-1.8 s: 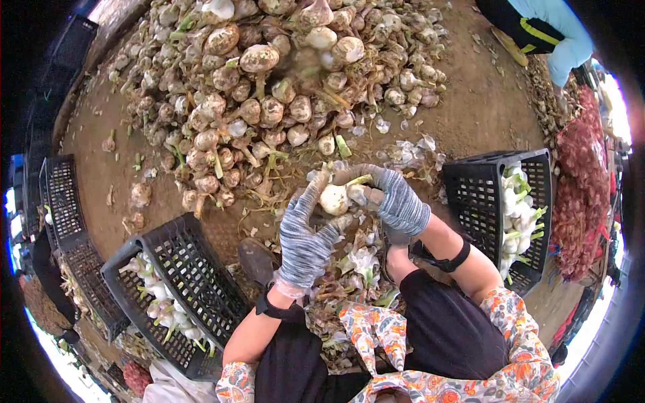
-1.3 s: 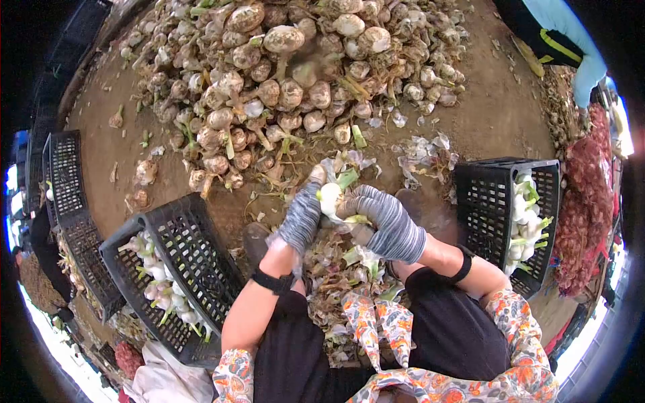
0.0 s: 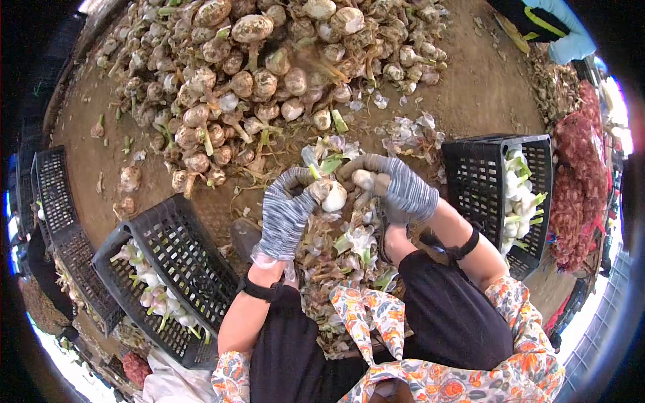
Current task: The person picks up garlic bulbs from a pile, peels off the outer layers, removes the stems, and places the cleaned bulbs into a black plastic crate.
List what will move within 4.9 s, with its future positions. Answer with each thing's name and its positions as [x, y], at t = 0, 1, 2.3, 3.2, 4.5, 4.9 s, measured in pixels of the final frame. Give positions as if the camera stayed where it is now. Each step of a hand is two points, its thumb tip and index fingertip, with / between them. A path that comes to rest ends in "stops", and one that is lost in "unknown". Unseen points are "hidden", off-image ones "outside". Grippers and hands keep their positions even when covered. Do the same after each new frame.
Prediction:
small garlic bulb with thin stem: [333, 196] [314, 188] hidden hidden hidden hidden
garlic bulb with green stem: [242, 84] [242, 84] [274, 170] [293, 198] [311, 197] [317, 203]
left hand: [325, 186]/[322, 179] [290, 186]/[300, 185] [280, 192]/[248, 155] [277, 173]/[299, 189] [298, 203]/[293, 191] [306, 206]/[299, 186]
right hand: [352, 179]/[343, 177] [330, 212]/[311, 197] [269, 153]/[276, 145] [305, 202]/[297, 191] [352, 157]/[348, 148] [322, 189]/[323, 184]

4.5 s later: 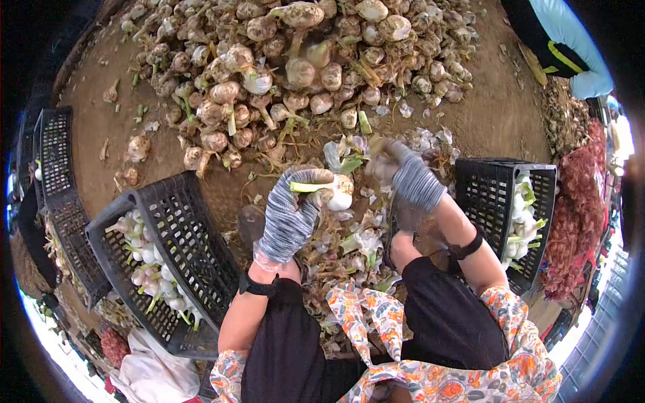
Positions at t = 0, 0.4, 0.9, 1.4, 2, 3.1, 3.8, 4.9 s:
garlic bulb with green stem: [338, 191] [341, 198] [341, 196] [333, 184] [139, 269] hidden hidden hidden
large garlic bulb with thick stem: [301, 14] [301, 14] [301, 14] [301, 14] [301, 14] [331, 172] [323, 175] [323, 183]
left hand: [330, 194]/[327, 181] [338, 198]/[334, 177] [326, 187]/[326, 175] [318, 180]/[327, 178] [134, 271]/[123, 267] [352, 200]/[318, 144] [293, 159]/[322, 157] [303, 154]/[327, 166]
right hand: [384, 158]/[379, 149] [355, 184]/[353, 180] [378, 236]/[371, 231] [409, 136]/[392, 136] [340, 112]/[341, 94] [344, 158]/[341, 151] [356, 185]/[354, 165] [347, 198]/[352, 189]

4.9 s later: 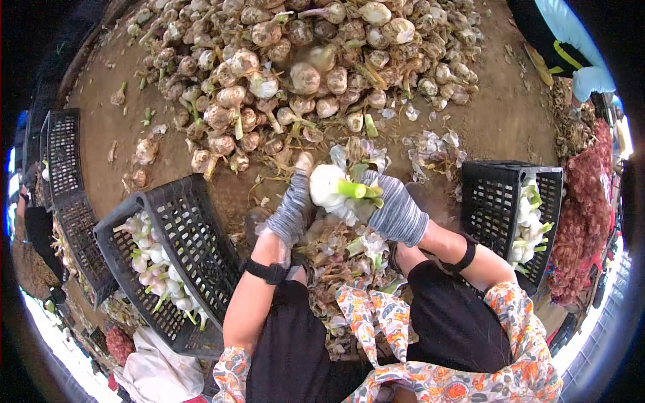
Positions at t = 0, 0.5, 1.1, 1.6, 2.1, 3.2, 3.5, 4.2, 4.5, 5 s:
large garlic bulb with thick stem: [329, 186] [336, 188] [341, 200] [336, 176] [344, 177] hidden hidden hidden hidden hidden
garlic bulb with dry stem: [245, 62] [245, 62] [245, 62] [245, 62] [245, 62] [245, 61] [364, 147] [358, 183] stops
left hand: [308, 158]/[332, 170] [352, 191]/[337, 165] [323, 196]/[333, 176] [312, 174]/[318, 169] [334, 178]/[326, 172] [269, 82]/[247, 61] [363, 145]/[352, 125] [377, 206]/[354, 158] [373, 206]/[356, 158] [351, 188]/[347, 160]
right hand: [352, 202]/[357, 193] [368, 202]/[358, 188] [376, 178]/[366, 184] [378, 190]/[385, 169] [372, 179]/[376, 167] [506, 198]/[512, 178] [370, 168]/[379, 131] [375, 167]/[370, 159] [379, 171]/[374, 167] [374, 183]/[369, 173]

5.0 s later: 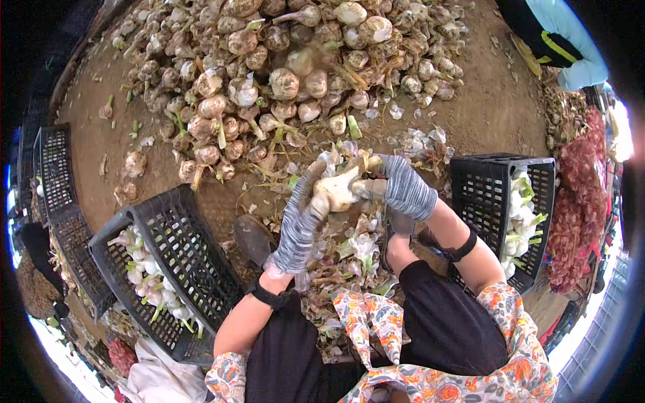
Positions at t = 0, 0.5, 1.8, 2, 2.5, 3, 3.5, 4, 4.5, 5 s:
garlic bulb with dry stem: [336, 191] [330, 187] [192, 239] hidden hidden hidden hidden hidden hidden hidden
small brownish garlic bulb: [338, 124] [338, 124] [338, 124] [336, 133] [330, 160] [324, 178] [315, 185] [318, 189] [322, 181] [321, 202]
left hand: [327, 195]/[325, 165] [322, 183]/[322, 174] [187, 250]/[178, 238] [128, 305]/[110, 306] [324, 192]/[304, 158] [339, 199]/[314, 158] [302, 179]/[321, 170] [319, 190]/[306, 166] [318, 188]/[307, 171] [303, 193]/[310, 179]
right hand: [354, 188]/[349, 177] [354, 197]/[348, 183] [358, 169]/[359, 156] [337, 129]/[332, 121] [344, 152]/[342, 140] [337, 163]/[334, 160] [341, 190]/[333, 173] [343, 197]/[341, 188] [342, 200]/[338, 186] [359, 204]/[345, 209]

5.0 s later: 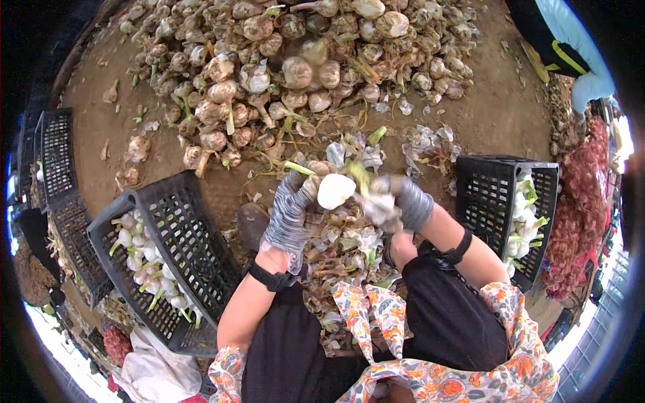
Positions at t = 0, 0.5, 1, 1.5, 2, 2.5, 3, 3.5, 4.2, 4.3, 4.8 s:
small brownish garlic bulb: [335, 190] [172, 243] hidden hidden hidden hidden hidden hidden hidden hidden hidden
large garlic bulb with long stem: [296, 72] [296, 72] [296, 72] [296, 72] [302, 75] [324, 132] [331, 150] [328, 157] [318, 158] [330, 171] [331, 171]
left hand: [317, 180]/[323, 167] [179, 248]/[178, 227] [253, 173]/[246, 151] [301, 94]/[289, 60] [325, 93]/[280, 64] [343, 156]/[309, 114] [345, 178]/[320, 130] [337, 178]/[322, 137] [315, 155]/[313, 138] [311, 146]/[323, 141] [338, 174]/[327, 155]
right hand: [370, 194]/[355, 200] [362, 225]/[358, 210] [336, 191]/[336, 188] [344, 180]/[341, 157] [336, 116]/[340, 115] [339, 123]/[344, 122] [355, 143]/[359, 131] [353, 157]/[352, 146] [354, 173]/[347, 151] [356, 176]/[344, 154] [366, 178]/[355, 158]

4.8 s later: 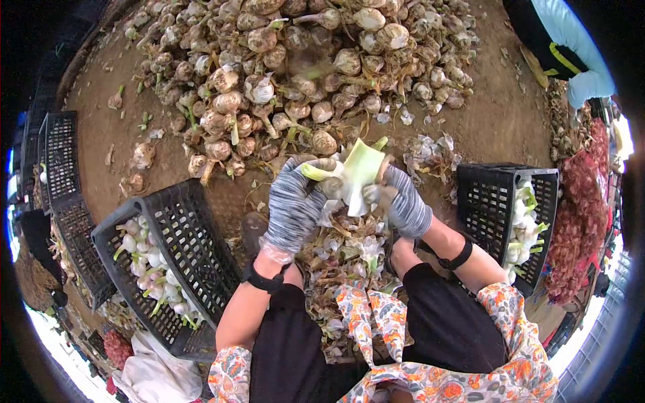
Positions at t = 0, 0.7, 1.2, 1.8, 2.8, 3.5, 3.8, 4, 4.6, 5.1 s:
large garlic bulb with long stem: [334, 183] [333, 165] [336, 174] [349, 184] hidden hidden hidden hidden hidden hidden
garlic bulb with torn white skin: [260, 90] [260, 90] [260, 90] [260, 90] [261, 87] [329, 173] [330, 182] [320, 182] [340, 198] [325, 179]
left hand: [340, 185]/[330, 167] [307, 165]/[319, 160] [314, 174]/[325, 176] [320, 172]/[332, 170] [282, 109]/[252, 75] [346, 196]/[313, 148] [351, 207]/[318, 151] [303, 173]/[321, 160] [347, 195]/[338, 180] [298, 178]/[307, 166]
right hand: [367, 189]/[356, 169] [421, 182]/[413, 161] [360, 181]/[359, 166] [371, 192]/[366, 167] [425, 181]/[424, 185] [346, 160]/[342, 159] [356, 176]/[350, 171] [356, 195]/[347, 181] [373, 189]/[359, 173] [394, 229]/[385, 226]

